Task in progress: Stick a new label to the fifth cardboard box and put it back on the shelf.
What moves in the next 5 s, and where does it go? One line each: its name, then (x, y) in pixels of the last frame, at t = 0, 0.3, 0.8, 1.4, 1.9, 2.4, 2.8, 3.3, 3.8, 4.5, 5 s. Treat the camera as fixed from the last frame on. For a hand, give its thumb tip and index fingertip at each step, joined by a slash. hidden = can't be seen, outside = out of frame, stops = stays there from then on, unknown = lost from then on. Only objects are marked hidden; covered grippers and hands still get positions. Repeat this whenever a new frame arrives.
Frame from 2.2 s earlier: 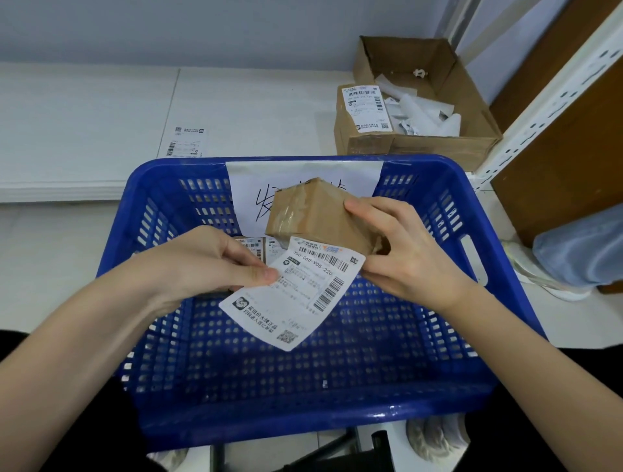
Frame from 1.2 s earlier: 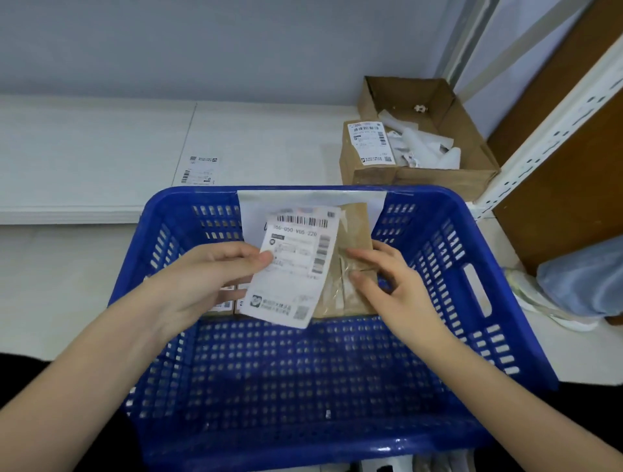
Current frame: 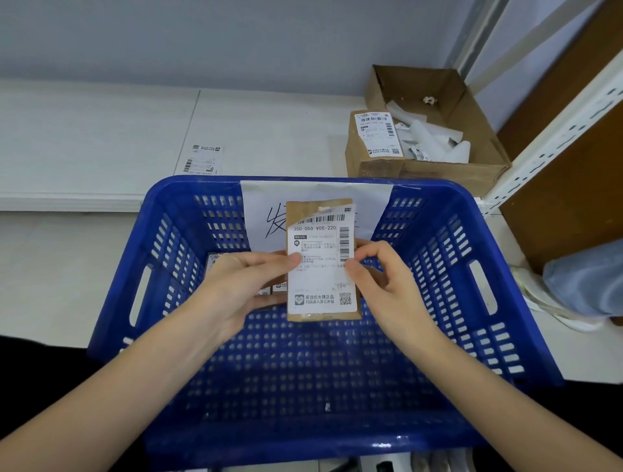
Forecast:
small taped cardboard box: (323, 261) (323, 261) (318, 264) (321, 269) (336, 293) (327, 272) (322, 270) (310, 289) (319, 281) (336, 253) (329, 253)
white printed shipping label: (321, 261) (322, 262) (317, 267) (321, 274) (334, 294) (326, 269) (319, 267) (308, 287) (317, 279) (335, 251) (328, 251)
left hand: (299, 260)/(304, 265) (299, 261)/(304, 266) (301, 261)/(297, 267) (302, 264)/(296, 270) (316, 291)/(311, 293) (306, 266)/(302, 274) (304, 256)/(288, 268) (315, 277)/(324, 238) (327, 264)/(302, 214) (310, 257)/(306, 239) (312, 252)/(313, 199)
right hand: (348, 262)/(350, 264) (347, 264)/(352, 265) (336, 274)/(362, 233) (328, 304)/(373, 205) (362, 242)/(362, 249) (338, 262)/(357, 219) (334, 264)/(354, 227) (319, 283)/(335, 244) (325, 272)/(339, 235) (354, 246)/(356, 218) (326, 278)/(339, 218)

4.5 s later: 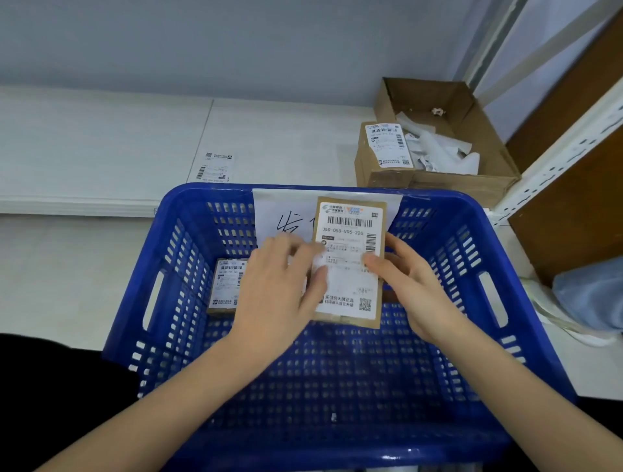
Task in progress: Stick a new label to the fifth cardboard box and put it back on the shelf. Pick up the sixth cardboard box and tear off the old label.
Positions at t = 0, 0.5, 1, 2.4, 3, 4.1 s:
small taped cardboard box: (349, 263) (342, 263) (326, 267) (335, 164) (292, 138) (287, 157)
white printed shipping label: (348, 260) (343, 261) (326, 265) (336, 157) (292, 130) hidden
small taped cardboard box: (385, 153) (385, 153) (385, 153) (385, 153) (383, 145) (356, 124)
white printed shipping label: (388, 145) (388, 145) (388, 145) (388, 145) (382, 130) (359, 117)
left hand: (324, 266)/(319, 248) (328, 261)/(329, 210) (344, 262)/(339, 212) (365, 178)/(309, 144) (314, 145)/(271, 120) (323, 140)/(304, 91)
right hand: (366, 256)/(368, 228) (340, 287)/(352, 228) (333, 306)/(358, 235) (338, 210)/(355, 159) (359, 141)/(377, 124) (347, 143)/(358, 101)

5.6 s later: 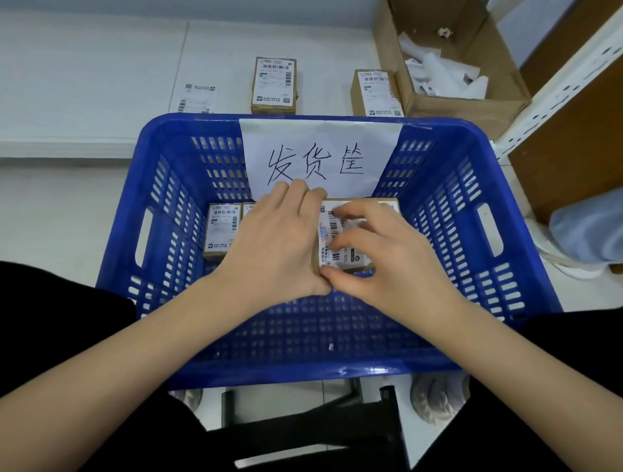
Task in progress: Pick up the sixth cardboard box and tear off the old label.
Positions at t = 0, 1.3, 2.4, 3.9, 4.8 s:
small taped cardboard box: (350, 236) (348, 238) (338, 231) (327, 210) (337, 206)
white printed shipping label: (354, 234) (354, 235) (353, 223) (344, 202) (351, 200)
left hand: (317, 291)/(305, 210) (324, 287)/(307, 218) (310, 281)/(301, 215) (303, 239)/(299, 174) (338, 242)/(307, 168)
right hand: (325, 265)/(333, 249) (331, 275)/(333, 268) (336, 263)/(339, 271) (322, 241)/(325, 248) (317, 246)/(332, 241)

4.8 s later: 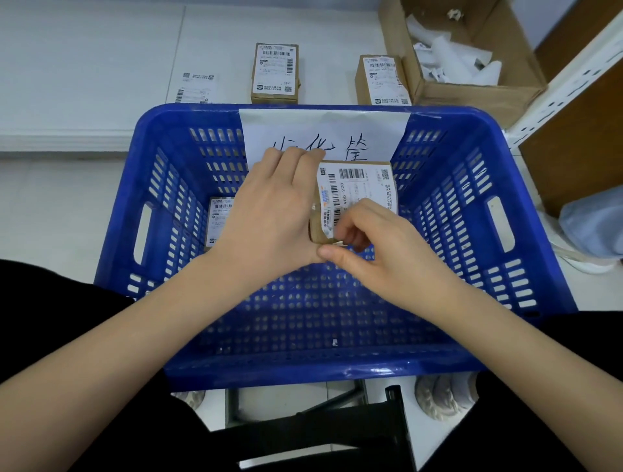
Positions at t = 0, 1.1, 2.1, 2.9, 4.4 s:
small taped cardboard box: (343, 201) (356, 222) (365, 238) (364, 233) (342, 217)
white printed shipping label: (357, 197) (376, 207) (393, 216) (385, 221) (391, 203)
left hand: (343, 240)/(310, 161) (342, 253)/(331, 194) (336, 279)/(343, 203) (338, 274)/(340, 195) (329, 256)/(308, 178)
right hand: (321, 245)/(336, 239) (343, 229)/(360, 246) (357, 223)/(381, 243) (362, 209)/(382, 234) (425, 170)/(441, 211)

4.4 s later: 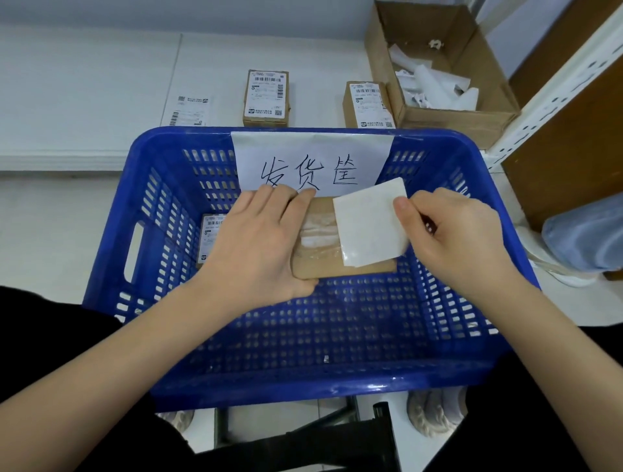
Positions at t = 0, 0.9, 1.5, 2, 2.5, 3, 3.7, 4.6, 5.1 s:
small taped cardboard box: (326, 236) (323, 243) (316, 237) (323, 254) (322, 247) (313, 241) (302, 238) (310, 247) (322, 235)
white printed shipping label: (372, 223) (363, 240) (353, 237) (361, 250) (365, 241) (354, 228) (338, 220) (345, 234) (366, 225)
left hand: (314, 274)/(294, 199) (298, 285)/(294, 202) (291, 281)/(285, 199) (297, 296)/(298, 211) (300, 296)/(299, 205) (298, 287)/(291, 198) (303, 288)/(276, 212) (321, 293)/(293, 210) (325, 266)/(296, 196)
right hand: (401, 193)/(419, 231) (367, 246)/(373, 236) (374, 230)/(342, 236) (356, 252)/(356, 259) (353, 245)/(383, 216) (342, 229)/(351, 240) (343, 217)/(337, 233) (327, 240)/(336, 245) (361, 222)/(370, 229)

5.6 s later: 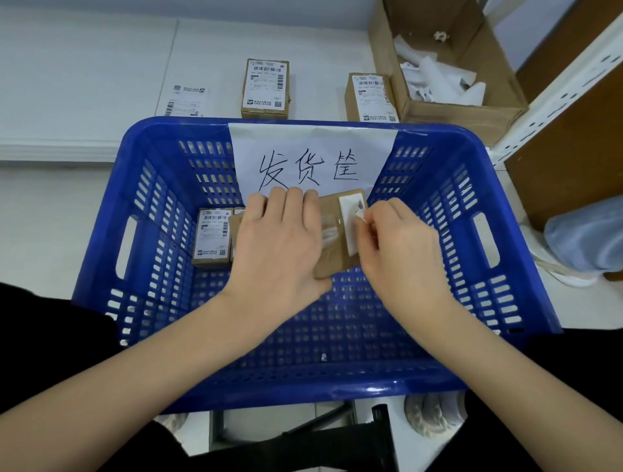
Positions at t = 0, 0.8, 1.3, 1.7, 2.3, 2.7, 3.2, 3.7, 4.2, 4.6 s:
small taped cardboard box: (304, 238) (305, 243) (318, 230) (322, 231) (303, 232) (310, 242) (318, 227) (319, 217) (306, 215) (303, 225)
white printed shipping label: (352, 222) (353, 228) (373, 216) (381, 217) (356, 215) (361, 226) (380, 213) (396, 206) (412, 189) (343, 225)
left hand: (317, 288)/(286, 208) (319, 293)/(288, 214) (320, 261)/(297, 191) (327, 264)/(299, 196) (308, 276)/(284, 202) (310, 288)/(290, 212) (326, 261)/(301, 190) (333, 260)/(310, 179) (320, 253)/(297, 180) (308, 268)/(285, 193)
right hand: (364, 213)/(370, 232) (341, 227)/(349, 240) (368, 210)/(370, 222) (387, 205)/(391, 216) (358, 208)/(363, 205) (350, 218)/(354, 231) (374, 205)/(367, 215) (407, 192)/(364, 204) (424, 175)/(398, 187) (350, 215)/(346, 224)

